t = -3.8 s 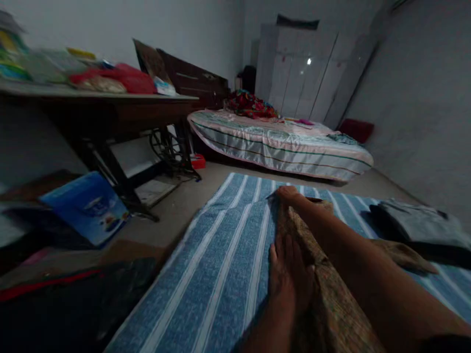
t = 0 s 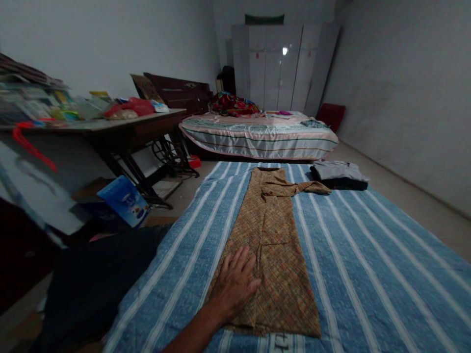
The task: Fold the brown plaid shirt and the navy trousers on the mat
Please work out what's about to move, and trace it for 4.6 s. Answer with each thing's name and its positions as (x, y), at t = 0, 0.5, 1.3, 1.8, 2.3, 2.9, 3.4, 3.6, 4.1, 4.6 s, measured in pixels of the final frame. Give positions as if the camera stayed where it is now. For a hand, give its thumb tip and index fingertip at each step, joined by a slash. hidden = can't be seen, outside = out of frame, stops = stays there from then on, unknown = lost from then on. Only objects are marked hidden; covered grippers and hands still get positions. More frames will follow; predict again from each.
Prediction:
brown plaid shirt: (271, 240) (269, 240) (267, 231) (267, 231) (267, 231) (275, 192) (277, 192) (276, 192) (274, 193) (273, 190)
left hand: (256, 281)/(256, 257) (258, 285)/(257, 262) (259, 298)/(258, 274) (252, 301)/(255, 277) (254, 247)/(259, 232) (266, 197)/(269, 189) (268, 193)/(271, 194) (269, 189)/(271, 193) (268, 190)/(270, 194) (263, 192)/(266, 194)

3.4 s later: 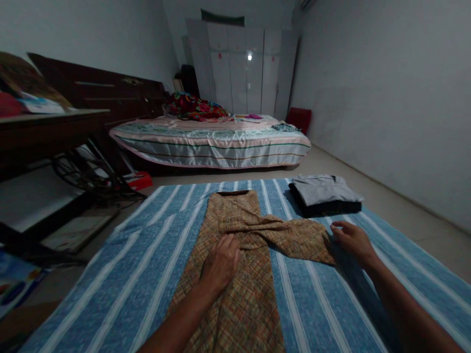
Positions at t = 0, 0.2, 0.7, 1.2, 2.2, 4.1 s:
brown plaid shirt: (247, 265) (246, 265) (242, 268) (237, 268) (236, 273) (207, 282)
left hand: (236, 250)/(240, 248) (236, 245)/(240, 250) (234, 247)/(238, 253) (225, 254)/(231, 256) (227, 261)/(221, 273) (231, 206)/(228, 207)
right hand: (332, 227)/(331, 226) (319, 231)/(325, 234) (317, 234)/(320, 233) (318, 230)/(317, 228) (326, 256)/(329, 245) (233, 288)/(235, 275)

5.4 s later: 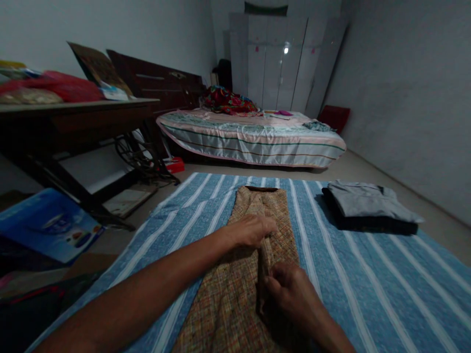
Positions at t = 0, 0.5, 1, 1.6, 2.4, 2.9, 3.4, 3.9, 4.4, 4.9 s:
brown plaid shirt: (244, 270) (253, 261) (259, 260) (260, 255) (261, 257) (263, 258) (263, 263) (260, 260) (255, 261) (253, 260)
left hand: (261, 239)/(271, 240) (259, 220)/(265, 224) (282, 194)/(278, 191) (282, 195)/(278, 195) (286, 190)/(283, 190) (287, 189)/(283, 187) (295, 218)/(291, 206) (271, 201)/(272, 198) (242, 207)/(239, 210) (237, 203)/(234, 209)
right hand: (269, 282)/(271, 292) (289, 255)/(292, 267) (292, 262)/(296, 266) (293, 265)/(294, 264) (292, 266)/(294, 273) (294, 265)/(298, 275) (294, 268)/(298, 279) (292, 269)/(299, 280) (293, 262)/(299, 275) (295, 260)/(298, 275)

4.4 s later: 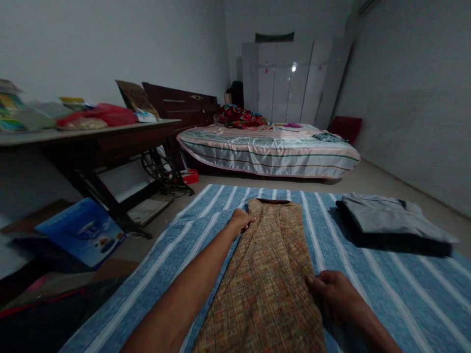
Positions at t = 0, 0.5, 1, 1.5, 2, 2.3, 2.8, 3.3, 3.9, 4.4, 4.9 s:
brown plaid shirt: (268, 275) (266, 273) (265, 271) (266, 273) (267, 275) (274, 277) (276, 279) (274, 283) (276, 275) (268, 279) (264, 272)
left hand: (255, 217)/(251, 221) (250, 214)/(247, 219) (250, 217)/(246, 222) (250, 217)/(246, 220) (262, 217)/(263, 215) (298, 228)/(297, 220) (299, 224)/(296, 214) (300, 222)/(296, 211) (308, 225)/(304, 217) (285, 220)/(280, 212) (251, 216)/(247, 220)
right hand: (309, 278)/(316, 294) (310, 276)/(315, 293) (297, 233)/(303, 239) (304, 235)/(306, 239) (303, 233)/(306, 240) (304, 233)/(308, 239) (306, 234)/(308, 237) (294, 250)/(292, 235) (295, 250)/(291, 238) (294, 252)/(291, 248) (293, 251)/(291, 248)

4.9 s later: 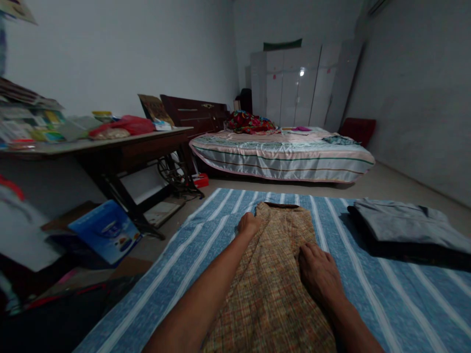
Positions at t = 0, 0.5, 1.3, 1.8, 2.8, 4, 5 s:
brown plaid shirt: (272, 277) (272, 277) (272, 273) (274, 268) outside outside outside
left hand: (259, 219)/(255, 223) (256, 218)/(255, 220) (263, 206)/(259, 206) (265, 201)/(263, 203) (219, 351)/(235, 343) outside outside/(226, 337)
right hand: (302, 256)/(299, 253) (303, 258)/(300, 252) (303, 255)/(299, 251) (309, 217)/(311, 208) outside outside outside

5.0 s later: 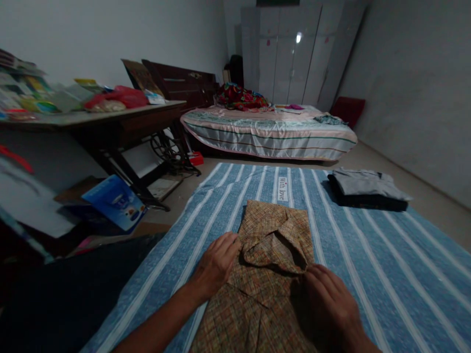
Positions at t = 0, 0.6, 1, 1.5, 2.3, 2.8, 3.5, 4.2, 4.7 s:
brown plaid shirt: (265, 275) (268, 262) (274, 251) (271, 247) stops
left hand: (227, 256)/(242, 245) (231, 250)/(251, 241) (283, 230)/(282, 216) (281, 238)/(279, 219) stops
right hand: (313, 292)/(303, 277) (320, 259)/(314, 245) (306, 218)/(303, 224) (307, 221)/(306, 226) (308, 211)/(307, 216) (307, 210)/(303, 211) (308, 212)/(307, 214) (308, 213)/(303, 211) (308, 213)/(302, 213)

